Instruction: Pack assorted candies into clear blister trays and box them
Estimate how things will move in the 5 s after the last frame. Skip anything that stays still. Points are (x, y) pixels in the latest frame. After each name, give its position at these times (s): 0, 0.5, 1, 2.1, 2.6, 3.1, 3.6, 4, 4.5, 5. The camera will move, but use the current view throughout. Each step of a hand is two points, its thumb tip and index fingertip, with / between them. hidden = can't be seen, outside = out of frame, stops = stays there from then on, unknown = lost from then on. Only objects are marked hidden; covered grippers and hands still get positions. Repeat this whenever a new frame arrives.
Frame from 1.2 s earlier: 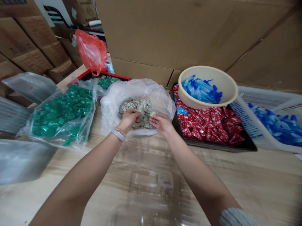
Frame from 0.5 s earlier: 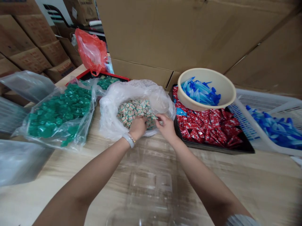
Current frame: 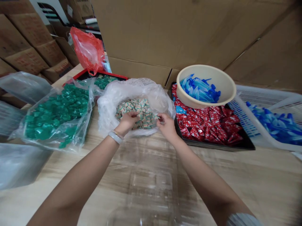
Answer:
small green-and-white wrapped candy: (156, 117) (157, 119) (158, 117) (146, 119) (153, 129) (189, 149) (173, 150) stops
small green-and-white wrapped candy: hidden hidden hidden (140, 121) (125, 143) (132, 144) (133, 146) stops
left hand: (140, 117)/(141, 115) (146, 123)/(149, 120) (143, 125)/(147, 125) (144, 125)/(146, 119) (129, 142)/(131, 139) (130, 149)/(132, 150) (133, 156)/(137, 147) (164, 162)/(166, 156) (174, 159)/(176, 148) (131, 156)/(133, 146)
right hand: (158, 121)/(156, 117) (158, 123)/(156, 119) (157, 118)/(158, 116) (146, 120)/(147, 117) (153, 129)/(154, 124) (189, 151)/(190, 146) (175, 150)/(173, 150) (175, 150)/(170, 145) (176, 151)/(173, 148) (143, 155)/(141, 149)

